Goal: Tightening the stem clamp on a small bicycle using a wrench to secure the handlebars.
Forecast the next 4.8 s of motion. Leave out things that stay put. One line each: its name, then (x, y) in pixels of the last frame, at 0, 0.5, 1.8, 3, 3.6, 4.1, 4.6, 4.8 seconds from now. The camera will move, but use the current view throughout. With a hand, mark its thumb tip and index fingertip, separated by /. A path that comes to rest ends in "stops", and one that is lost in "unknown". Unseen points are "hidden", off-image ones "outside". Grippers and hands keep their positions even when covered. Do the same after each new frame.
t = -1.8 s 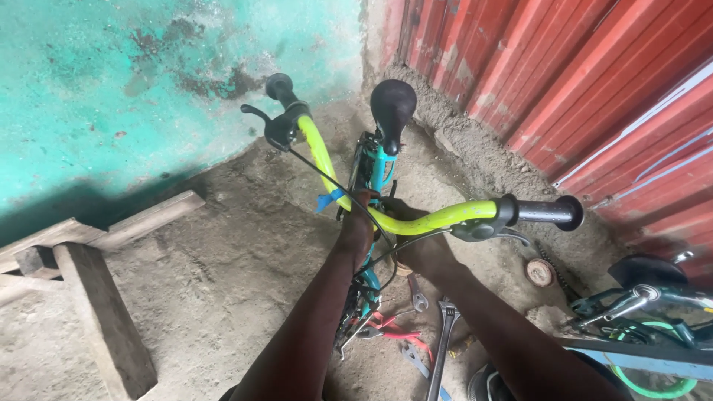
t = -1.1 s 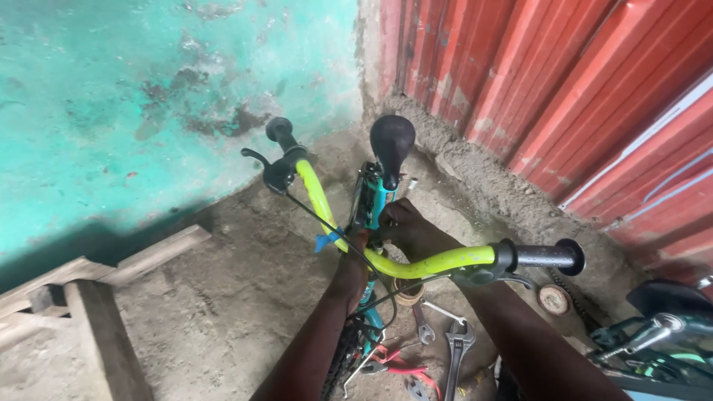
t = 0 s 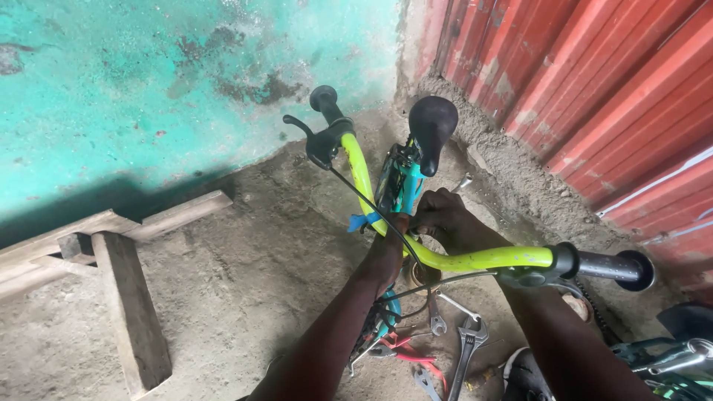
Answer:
small teal bicycle with neon yellow handlebars: (403, 228) (396, 218) (402, 218) (395, 220) (411, 208) (408, 207) (418, 210) (415, 210)
small silver wrench: (450, 196) (425, 212) (452, 194) hidden (478, 201) (470, 172) (461, 167) (455, 178)
left hand: (409, 210)/(412, 219) (387, 208)/(399, 210) (393, 205)/(407, 212) (387, 208)/(403, 215) (410, 200)/(417, 207) (399, 202)/(409, 210) (414, 196)/(429, 204) (408, 196)/(423, 205)
right hand: (413, 229)/(415, 233) (427, 211)/(425, 204) (411, 222)/(411, 218) (411, 247)/(411, 229) (437, 218)/(417, 203) (436, 208)/(419, 200) (435, 224)/(423, 209) (438, 217)/(424, 204)

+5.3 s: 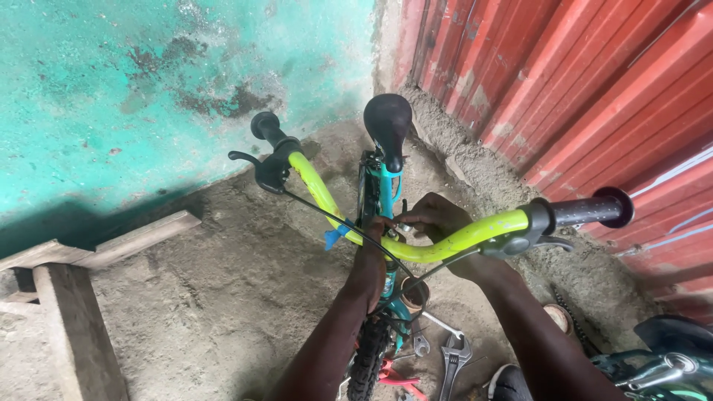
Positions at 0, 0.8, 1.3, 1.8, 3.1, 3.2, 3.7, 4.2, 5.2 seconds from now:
small teal bicycle with neon yellow handlebars: (387, 229) (387, 230) (387, 228) (378, 230) (375, 252) (376, 253) (377, 261) (378, 254) (373, 254)
small silver wrench: (410, 228) (418, 195) (408, 233) hidden (441, 213) (420, 202) (430, 212) (440, 223) (395, 202)
left hand: (376, 222)/(390, 231) (390, 217)/(401, 217) (383, 214)/(396, 222) (372, 229)/(386, 233) (374, 238)/(397, 242) (374, 232)/(400, 241) (375, 237)/(395, 242) (378, 236)/(399, 241) (372, 234)/(391, 249)
right hand: (413, 224)/(399, 219) (399, 227)/(399, 225) (406, 230)/(420, 240) (464, 217)/(468, 247) (401, 253)/(396, 254) (392, 257)/(375, 256) (401, 260)/(410, 264) (398, 259)/(391, 258) (385, 259)/(385, 257)

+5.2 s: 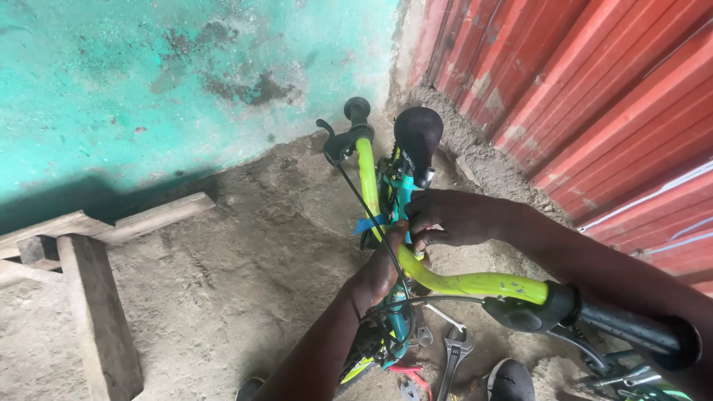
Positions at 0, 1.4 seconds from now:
right hand: (412, 242)/(410, 241) (449, 243)/(445, 243)

